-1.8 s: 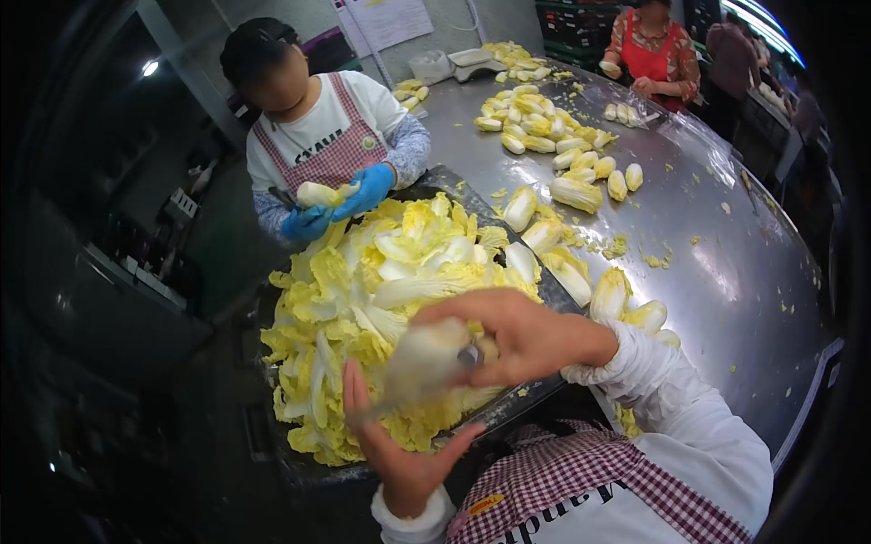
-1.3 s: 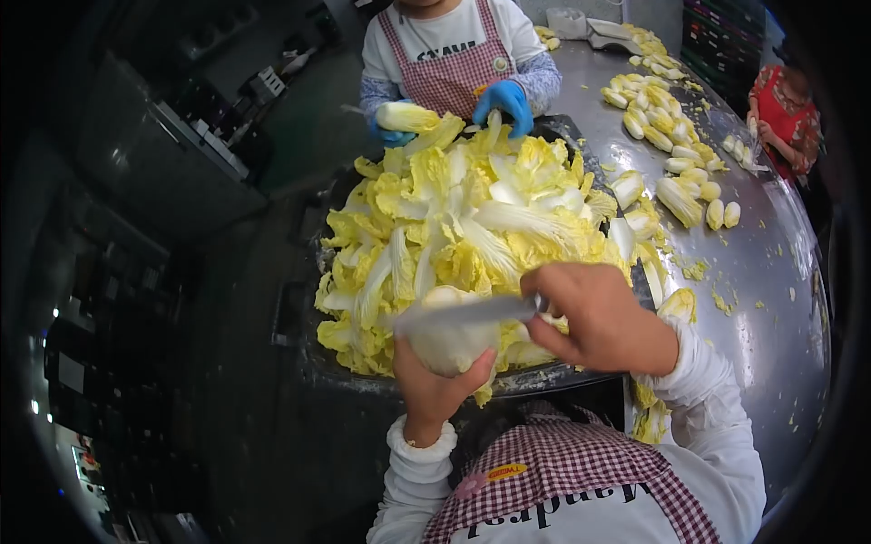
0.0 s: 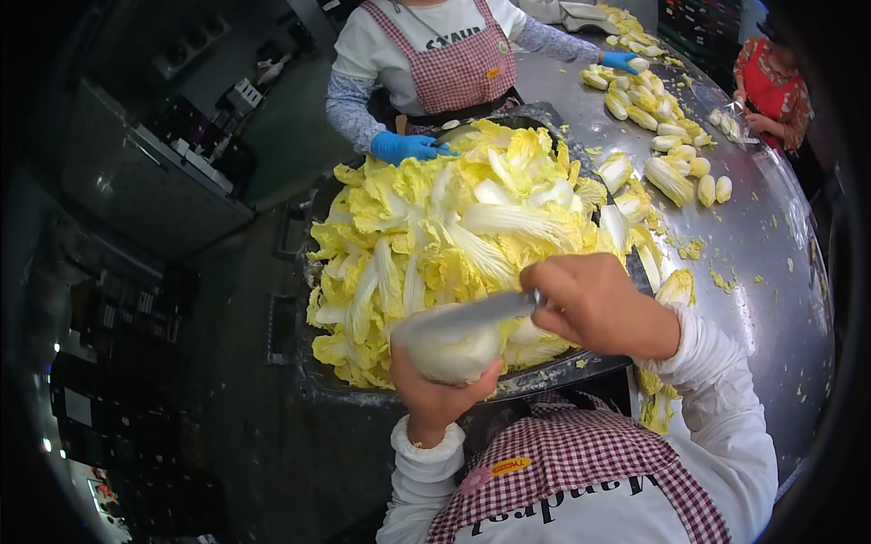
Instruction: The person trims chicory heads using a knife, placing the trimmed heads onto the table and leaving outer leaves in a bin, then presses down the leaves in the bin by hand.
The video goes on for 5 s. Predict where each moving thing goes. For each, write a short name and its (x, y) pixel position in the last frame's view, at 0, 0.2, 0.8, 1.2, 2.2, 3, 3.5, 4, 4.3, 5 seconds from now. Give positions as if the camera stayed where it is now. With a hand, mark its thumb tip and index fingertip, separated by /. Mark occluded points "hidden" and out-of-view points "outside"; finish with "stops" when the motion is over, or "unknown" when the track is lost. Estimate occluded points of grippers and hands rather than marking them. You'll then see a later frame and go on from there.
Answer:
knife with wooden handle: (487, 309) (466, 358) (462, 270) (454, 299) (480, 222) (505, 156) (498, 334) (481, 187) (450, 303) (492, 260)
pale yellow chicory head: (452, 345) (457, 346) (448, 316) (422, 315) (458, 301) (412, 341) (440, 339) (392, 358) (434, 334) (462, 329)
left hand: (500, 365)/(429, 316) (507, 370)/(436, 322) (401, 321)/(413, 293) (382, 328)/(391, 303) (501, 343)/(436, 267) (351, 349)/(387, 287) (473, 355)/(422, 305) (346, 379)/(384, 309) (396, 355)/(413, 300) (444, 353)/(389, 306)
right hand: (537, 312)/(543, 292) (536, 333)/(540, 321) (481, 336)/(489, 286) (445, 357)/(447, 259) (483, 314)/(481, 269) (473, 248)/(490, 196) (479, 352)/(470, 313) (502, 213)/(508, 166) (459, 377)/(450, 311) (480, 373)/(471, 303)

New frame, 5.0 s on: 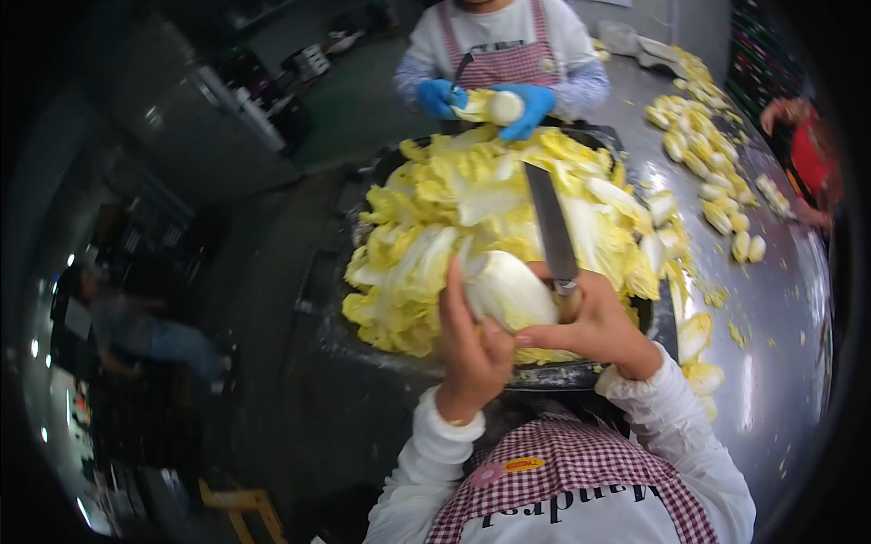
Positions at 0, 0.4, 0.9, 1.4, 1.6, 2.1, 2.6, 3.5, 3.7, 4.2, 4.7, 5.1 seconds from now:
knife with wooden handle: (554, 242) (594, 255) (560, 272) (572, 308) (645, 271) (691, 186) (614, 265) (531, 252) (530, 273) (570, 261) (568, 292) (532, 184)
pale yellow chicory head: (514, 299) (529, 316) (529, 307) (543, 298) (576, 277) (636, 218) (557, 279) (475, 312) (496, 308) (497, 324) (500, 325) (465, 330)
left hand: (493, 317)/(452, 263) (501, 331)/(474, 264) (503, 323)/(478, 265) (514, 305)/(506, 249) (520, 291)/(503, 248) (442, 264)/(391, 224) (553, 281)/(543, 244) (432, 293)/(466, 264) (470, 296)/(475, 263) (481, 316)/(474, 267) (501, 319)/(486, 272) (413, 296)/(468, 262)
right hand: (523, 343)/(524, 279) (537, 360)/(540, 284) (519, 357)/(532, 279) (548, 339)/(560, 262) (571, 324)/(588, 242) (652, 222)/(628, 211) (572, 298)/(573, 262) (532, 307)/(539, 242) (518, 335)/(520, 298) (550, 309)/(550, 293) (559, 313)/(562, 285) (563, 224)/(581, 191)

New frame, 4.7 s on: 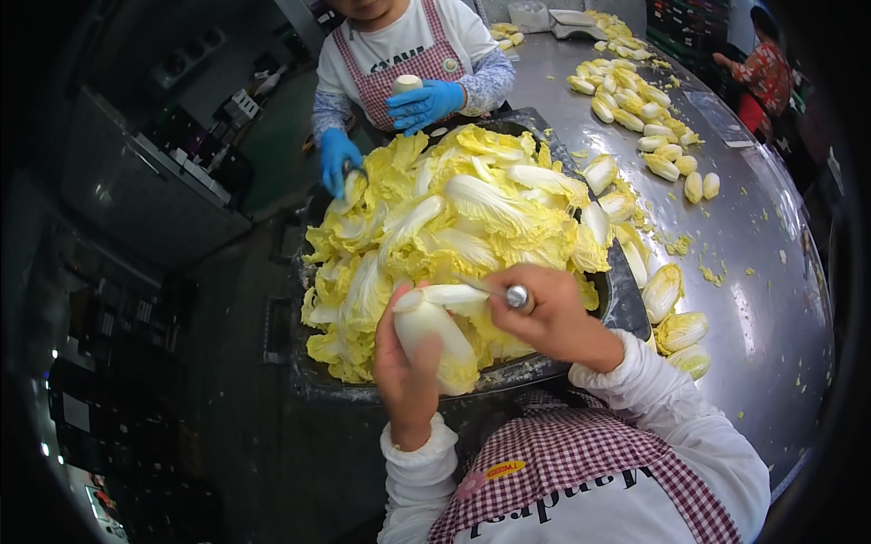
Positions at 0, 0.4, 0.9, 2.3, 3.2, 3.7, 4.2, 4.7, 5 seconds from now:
knife with wooden handle: (498, 292) (430, 197) (464, 304) (472, 174) (463, 283) (504, 247) (558, 113) (487, 270) (517, 246)
pale yellow chicory head: (434, 341) (408, 352) (441, 316) (405, 344) (433, 337) (431, 337) (406, 340) (426, 330) (426, 334)
left hand: (431, 336)/(410, 293) (349, 331)/(396, 286) (398, 337)/(417, 290) (363, 333)/(398, 300) (398, 348)/(399, 307) (386, 369)/(391, 297) (340, 332)/(388, 292) (388, 343)/(401, 298) (388, 359)/(400, 299)
right hand: (493, 315)/(490, 286) (472, 227)/(484, 190) (463, 346)/(461, 289) (473, 210)/(486, 148) (467, 375)/(477, 324) (493, 344)/(498, 319) (515, 219)/(526, 200) (475, 359)/(473, 325) (484, 345)/(481, 320)

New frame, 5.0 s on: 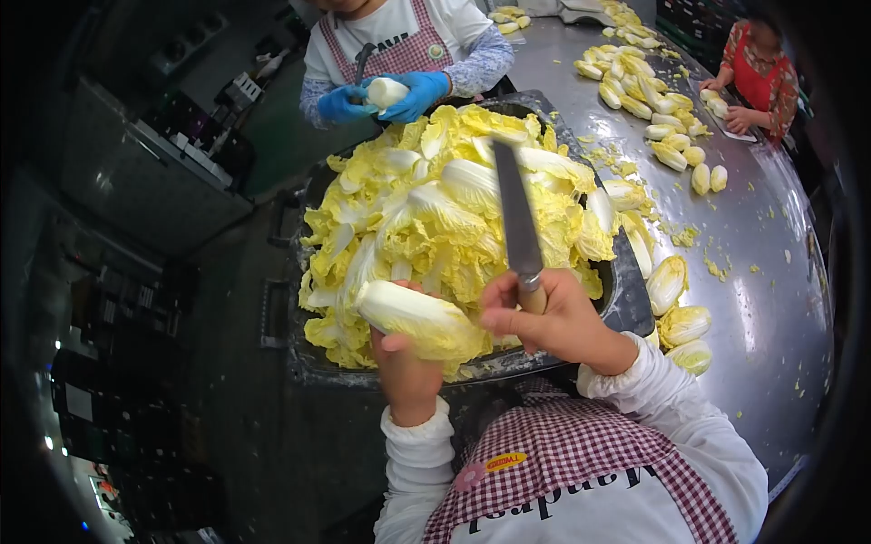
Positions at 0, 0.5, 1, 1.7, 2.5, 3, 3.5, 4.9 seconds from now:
knife with wooden handle: (520, 231) (497, 269) (453, 347) (475, 330) (544, 246) (715, 238) (675, 239) (620, 250)
pale yellow chicory head: (422, 321) (433, 321) (439, 336) (450, 362) (465, 296) (659, 251) (775, 285) (775, 285)
pale yellow chicory head: (666, 283) (666, 283) (666, 283) (666, 283) (666, 283) (666, 283) (681, 284) (456, 335)
left hand: (382, 348)/(396, 284) (408, 354)/(410, 282) (476, 343)/(455, 313) (477, 366)/(468, 340) (394, 284)/(458, 248) (515, 314)/(531, 288) (567, 330)/(570, 309) (482, 353)/(430, 294)
right hand: (482, 334)/(480, 308) (481, 352)/(481, 325) (523, 336)/(512, 304) (539, 317)/(531, 292) (531, 335)/(520, 263) (691, 246)/(671, 250) (665, 273)/(684, 271) (614, 310)/(616, 291)

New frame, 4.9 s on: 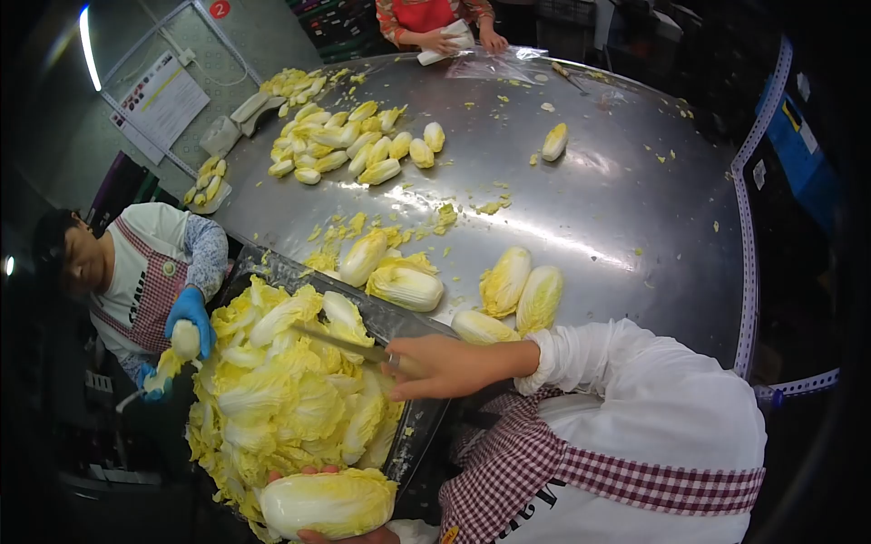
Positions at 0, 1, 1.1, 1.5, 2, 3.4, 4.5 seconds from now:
knife with wooden handle: (354, 348) (333, 538) (331, 535) (291, 441) (265, 449) (255, 416) (296, 491)
pale yellow chicory head: (327, 503) (314, 522) (313, 523) (317, 530) (307, 513) (277, 480) (261, 502)
left hand: (339, 509)/(284, 496) (359, 509)/(292, 507) (355, 508)/(297, 506) (350, 516)/(297, 513) (328, 517)/(284, 486) (326, 482)/(254, 471) (270, 511)/(256, 479)
right hand: (393, 393)/(387, 372) (355, 483)/(321, 486) (351, 478)/(318, 480) (327, 408)/(309, 404) (319, 483)/(297, 454) (292, 479)/(280, 457) (313, 509)/(261, 478)

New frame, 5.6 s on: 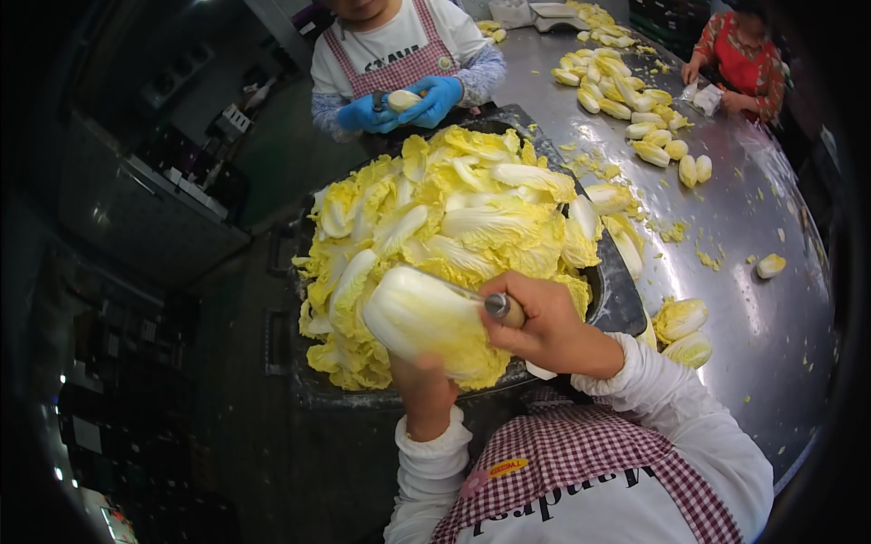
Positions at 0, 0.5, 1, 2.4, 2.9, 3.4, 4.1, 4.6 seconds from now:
knife with wooden handle: (476, 298) (466, 172) (476, 234) (423, 257) (420, 256) (414, 220) (444, 215) (432, 233)
pale yellow chicory head: (433, 324) (419, 322) (414, 320) (366, 315) (400, 292) (374, 300) (429, 286) (448, 281)
left hand: (415, 366)/(417, 291) (355, 331)/(398, 277) (349, 326)/(405, 270) (374, 315)/(347, 273) (418, 301)/(394, 271) (394, 297)/(380, 269) (440, 307)/(424, 261) (459, 298)/(443, 266)
right hand: (484, 327)/(485, 302) (497, 202)/(502, 175) (468, 318)/(462, 299) (474, 255)/(444, 213) (453, 262)/(439, 236) (460, 233)/(450, 217) (466, 252)/(454, 247) (466, 268)/(466, 257)

